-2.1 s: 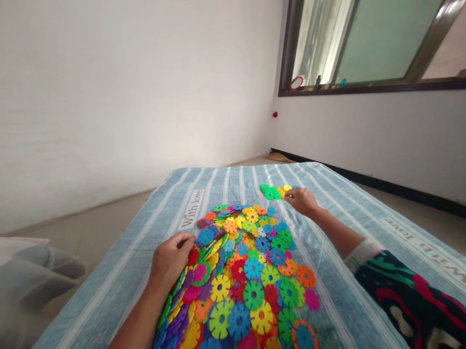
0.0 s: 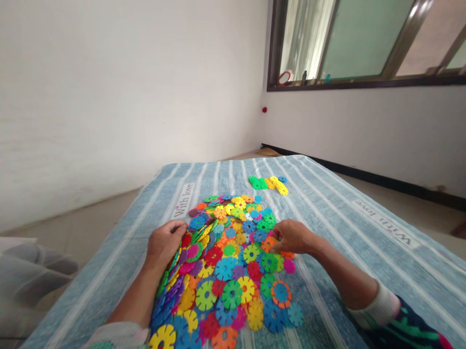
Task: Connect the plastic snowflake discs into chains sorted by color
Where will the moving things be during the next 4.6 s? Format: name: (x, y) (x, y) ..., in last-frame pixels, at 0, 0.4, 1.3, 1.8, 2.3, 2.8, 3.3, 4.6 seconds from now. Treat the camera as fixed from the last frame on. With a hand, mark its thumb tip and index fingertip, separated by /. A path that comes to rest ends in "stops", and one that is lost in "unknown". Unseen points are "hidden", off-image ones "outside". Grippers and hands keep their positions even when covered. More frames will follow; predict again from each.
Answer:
small yellow snowflake disc: hidden hidden (277, 231) (275, 199) (273, 183) hidden hidden hidden
right hand: (273, 251)/(279, 245) (271, 241)/(282, 241) (279, 230)/(285, 235) (279, 199)/(279, 204) (276, 186)/(275, 187) (270, 197)/(272, 200) (261, 241)/(263, 251) (244, 309)/(240, 285)

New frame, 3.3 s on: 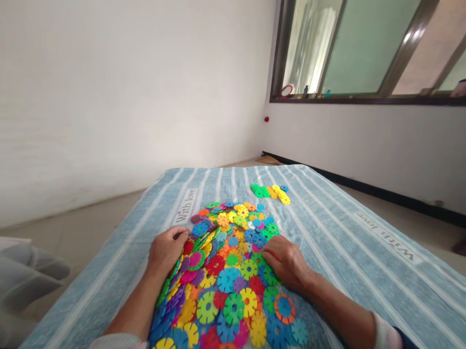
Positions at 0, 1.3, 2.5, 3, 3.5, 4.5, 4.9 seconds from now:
right hand: (264, 251)/(266, 261) (247, 322)/(243, 297) (290, 199)/(288, 197) (292, 207)/(291, 206) (292, 223)/(289, 222) (268, 244)/(265, 242) (260, 248)/(258, 238)

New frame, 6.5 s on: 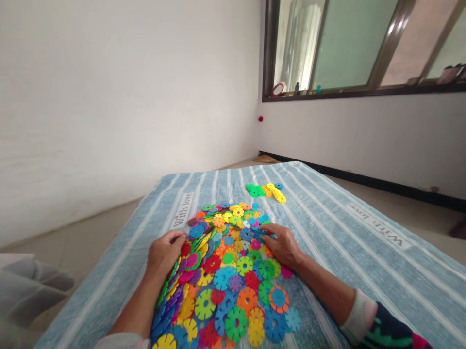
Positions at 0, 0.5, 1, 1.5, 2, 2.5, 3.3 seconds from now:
dark blue snowflake disc: (247, 234) (247, 234) (246, 235) (247, 234) (243, 237) (242, 239) (291, 196)
right hand: (264, 237)/(257, 230) (264, 235)/(258, 227) (248, 234)/(247, 231) (243, 239)/(249, 234) (241, 240)/(242, 237) (246, 238)/(244, 245) (292, 195)/(290, 196)

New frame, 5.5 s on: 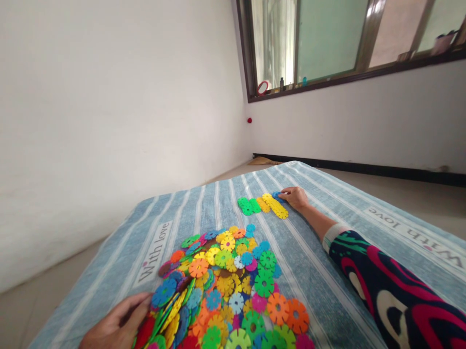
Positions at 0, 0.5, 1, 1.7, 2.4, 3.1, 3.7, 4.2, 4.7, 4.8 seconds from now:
right hand: (279, 195)/(280, 194) (284, 191)/(284, 196) (291, 203)/(290, 213) (271, 312)/(276, 326) (265, 341)/outside outside outside (262, 295)/(271, 290) (266, 292)/(270, 289) (266, 293)/(268, 288)

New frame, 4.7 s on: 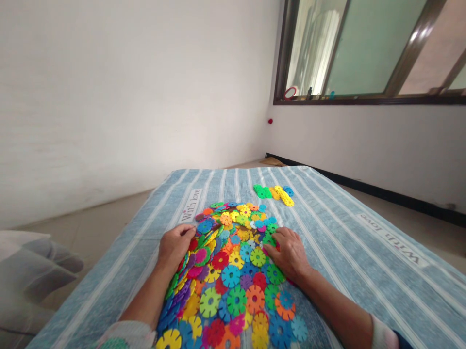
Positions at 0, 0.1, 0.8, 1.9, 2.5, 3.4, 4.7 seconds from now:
right hand: (267, 245)/(270, 245) (267, 246)/(269, 244) (265, 249)/(267, 245) (264, 252)/(269, 247) (269, 249)/(274, 247) (277, 292)/(272, 268) (278, 305)/(277, 283)

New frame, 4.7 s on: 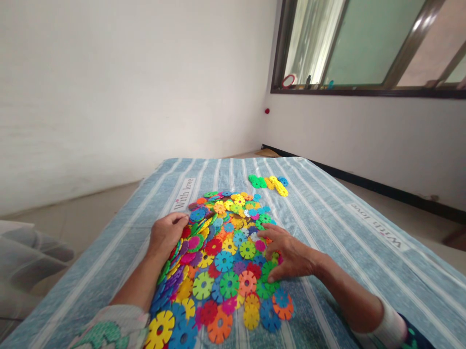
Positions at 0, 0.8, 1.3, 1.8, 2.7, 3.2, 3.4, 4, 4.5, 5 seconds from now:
green snowflake disc: (270, 269) (270, 269) (270, 269) (270, 269) (272, 256) (273, 256) (271, 257) (263, 195) (254, 183) (254, 183)
right hand: (268, 288)/(268, 268) (272, 276)/(276, 270) (267, 302)/(272, 275) (267, 308)/(268, 277) (266, 267)/(275, 262) (275, 260)/(280, 261) (281, 260)/(284, 264) (270, 199)/(266, 202) (260, 186)/(255, 186) (260, 186)/(256, 186)

